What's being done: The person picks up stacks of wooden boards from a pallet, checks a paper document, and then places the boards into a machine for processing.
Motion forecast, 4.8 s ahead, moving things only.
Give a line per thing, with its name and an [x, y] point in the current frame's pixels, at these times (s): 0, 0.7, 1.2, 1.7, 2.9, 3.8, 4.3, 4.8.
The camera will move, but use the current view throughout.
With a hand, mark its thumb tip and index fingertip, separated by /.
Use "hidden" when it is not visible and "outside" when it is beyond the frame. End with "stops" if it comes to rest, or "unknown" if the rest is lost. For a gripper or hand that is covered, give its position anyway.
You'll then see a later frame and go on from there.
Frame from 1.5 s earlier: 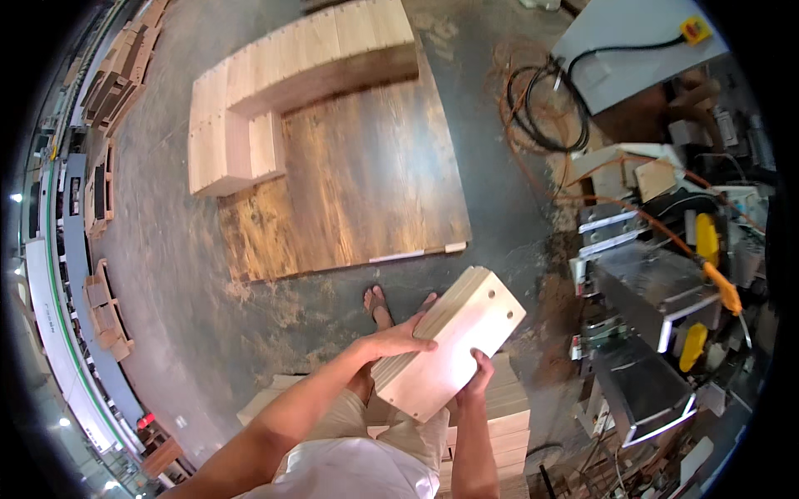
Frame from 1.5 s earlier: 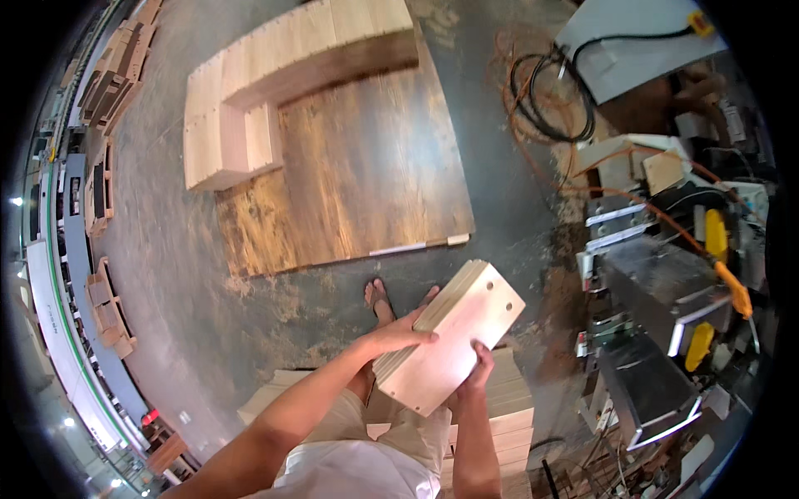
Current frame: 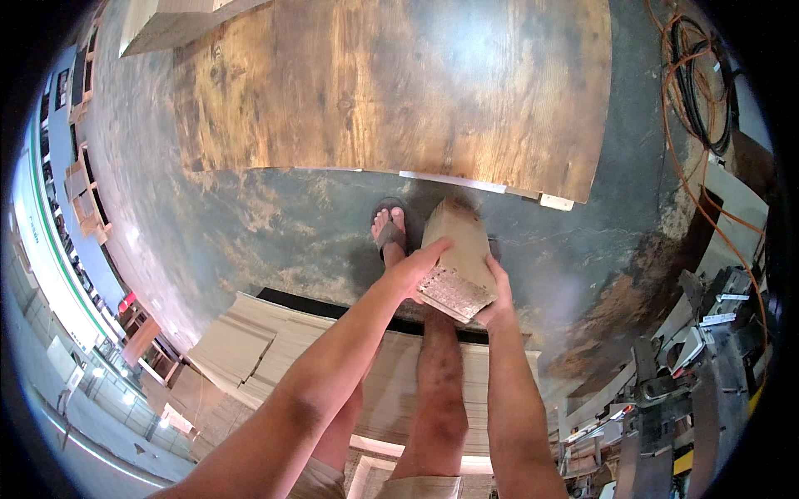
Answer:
stack of drilled wooden boards: [456, 259] [450, 265] [443, 272] [442, 332] [164, 41] outside outside outside
left hand: [451, 242]/[457, 261] [442, 249]/[450, 261] [442, 274]/[442, 277] [423, 414]/[364, 360] [162, 102]/[179, 107] [213, 23]/[230, 40] [203, 24]/[227, 28] [205, 4]/[229, 8]
right hand: [487, 256]/[466, 254] [480, 264]/[460, 261] [470, 277]/[454, 275] [515, 287]/[457, 265] outside/[233, 15] outside outside outside

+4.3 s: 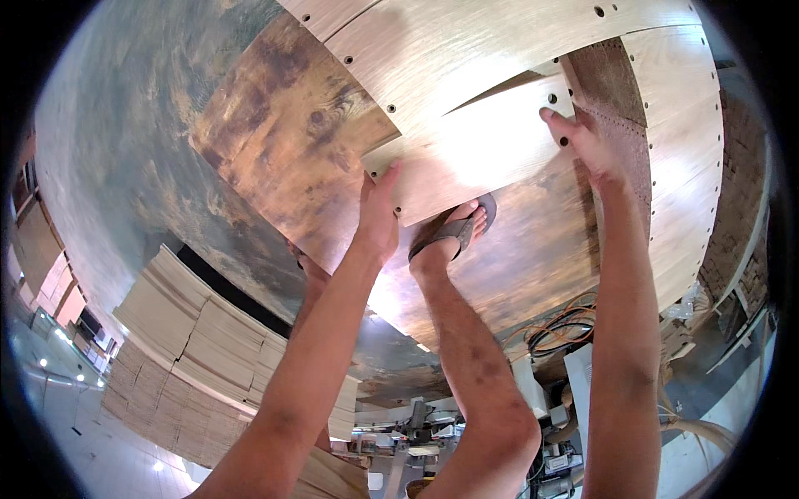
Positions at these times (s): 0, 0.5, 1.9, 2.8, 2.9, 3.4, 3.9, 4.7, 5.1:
stack of drilled wooden boards: [472, 147] [503, 124] [499, 115] [515, 95] stops
left hand: [398, 159]/[397, 154] [428, 137]/[424, 136] [438, 123]/[456, 120] [299, 342]/[290, 299] [259, 355]/[249, 313] [189, 360]/[188, 341] [285, 429]/[278, 411] [319, 421]/[314, 407] [338, 425]/[332, 414]
right hand: [545, 110]/[562, 102] [561, 134]/[535, 122] [620, 163]/[576, 140] [367, 413]/[354, 409] [336, 426]/[326, 422] [304, 451]/[299, 439] [310, 460]/[306, 452] [282, 429]/[286, 423] [246, 420]/[247, 416]

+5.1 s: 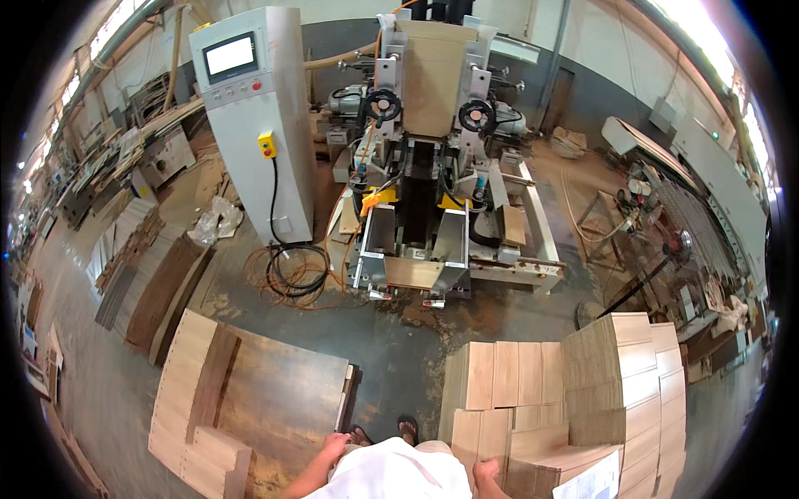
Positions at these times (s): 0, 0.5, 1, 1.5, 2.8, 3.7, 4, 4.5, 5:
white paper document: [589, 482] [589, 482] [589, 482] [589, 482] [589, 482] [586, 498] hidden [517, 496] [478, 458]
left hand: [348, 434]/[349, 439] [332, 425]/[330, 430] [337, 400]/[334, 403] [371, 376]/[368, 378] [403, 328]/[399, 328] [464, 360]/[460, 360] [428, 349]/[423, 349] [446, 353]/[441, 353] [405, 369]/[395, 369]
right hand: [480, 465]/[483, 462] [455, 462]/[458, 460] [443, 462]/[444, 466] [482, 414]/[483, 414] [429, 444]/[435, 444] outside unknown

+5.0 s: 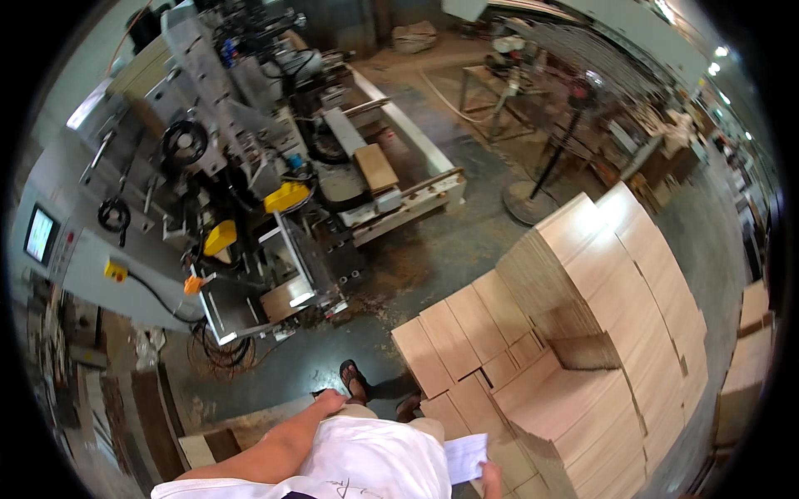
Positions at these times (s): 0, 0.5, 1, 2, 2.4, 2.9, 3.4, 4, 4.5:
white paper document: [464, 458] [388, 369] [305, 380] [289, 349] [235, 374] [209, 398] [209, 394] [191, 322] [195, 310]
single light wooden board: [225, 268] [225, 268] [225, 268] [225, 268] [225, 268] [225, 268] [225, 268] [238, 258] [240, 264]
left hand: [353, 396]/[346, 398] [382, 387]/[383, 397] [303, 389]/[325, 398] [294, 348]/[298, 337] [235, 380]/[233, 372] [239, 425]/[243, 422] [222, 411]/[225, 411] [200, 341]/[204, 340] [200, 324]/[202, 323]
right hand: [476, 465]/[477, 464] [419, 378]/[419, 376] [321, 381]/[318, 377] [324, 353]/[318, 342] [276, 375]/[279, 377] [218, 383]/[219, 382] [201, 332]/[208, 327] [231, 268]/[243, 243] [234, 272]/[243, 250]

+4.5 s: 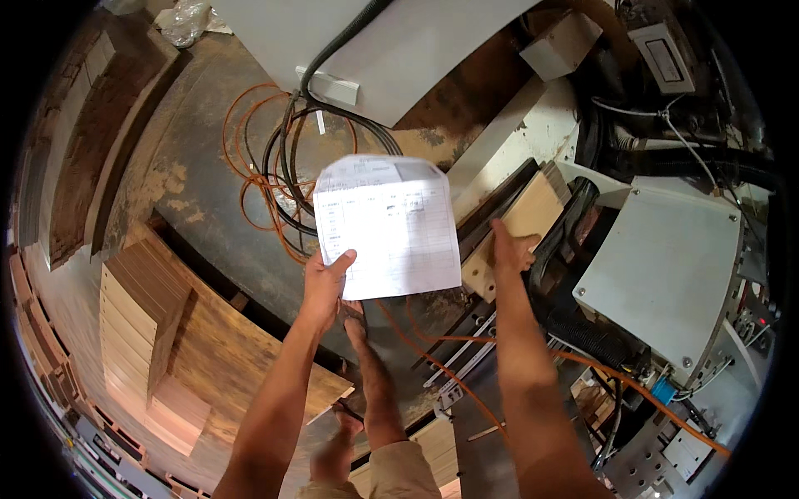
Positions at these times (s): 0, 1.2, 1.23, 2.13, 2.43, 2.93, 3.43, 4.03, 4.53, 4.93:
white paper document: [387, 228] [497, 208] [497, 207] [496, 199] [496, 199] [496, 199] hidden hidden hidden hidden
single light wooden board: [513, 233] [553, 221] [545, 223] [513, 225] [513, 225] [513, 225] hidden hidden hidden hidden
left hand: [353, 252]/[355, 242] [474, 253]/[468, 240] [472, 260]/[466, 245] [265, 462]/[264, 459] [286, 478]/[287, 479] [285, 469]/[284, 461] [349, 467]/[342, 458] [404, 498]/[403, 492] outside outside
right hand: [494, 223]/[542, 237] [538, 216]/[585, 224] [531, 215]/[577, 226] [327, 436]/[323, 425] [403, 476]/[405, 469] outside/[420, 497] outside outside/[413, 498] [430, 490]/[419, 481] [438, 496]/[431, 486]

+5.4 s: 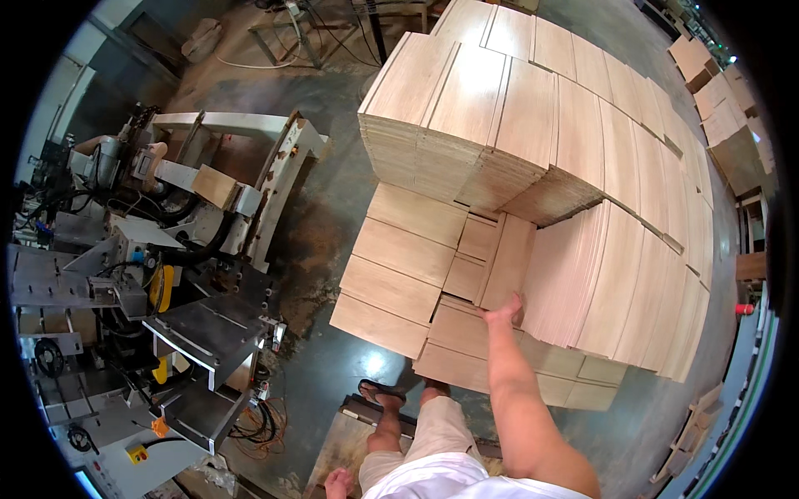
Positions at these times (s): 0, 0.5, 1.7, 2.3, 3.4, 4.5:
stack of grooved wooden boards: [508, 263] [512, 268] [612, 297] [616, 291] [440, 408] outside
left hand: [341, 469]/[345, 472] [338, 454]/[339, 451] [527, 331]/[509, 309] [583, 304]/[569, 302] [381, 379]/[418, 333] outside
right hand: [515, 294]/[505, 295] [508, 296]/[502, 298] [582, 344]/[576, 336] [584, 347]/[574, 335] [542, 405]/[476, 401] [264, 476]/[266, 463]

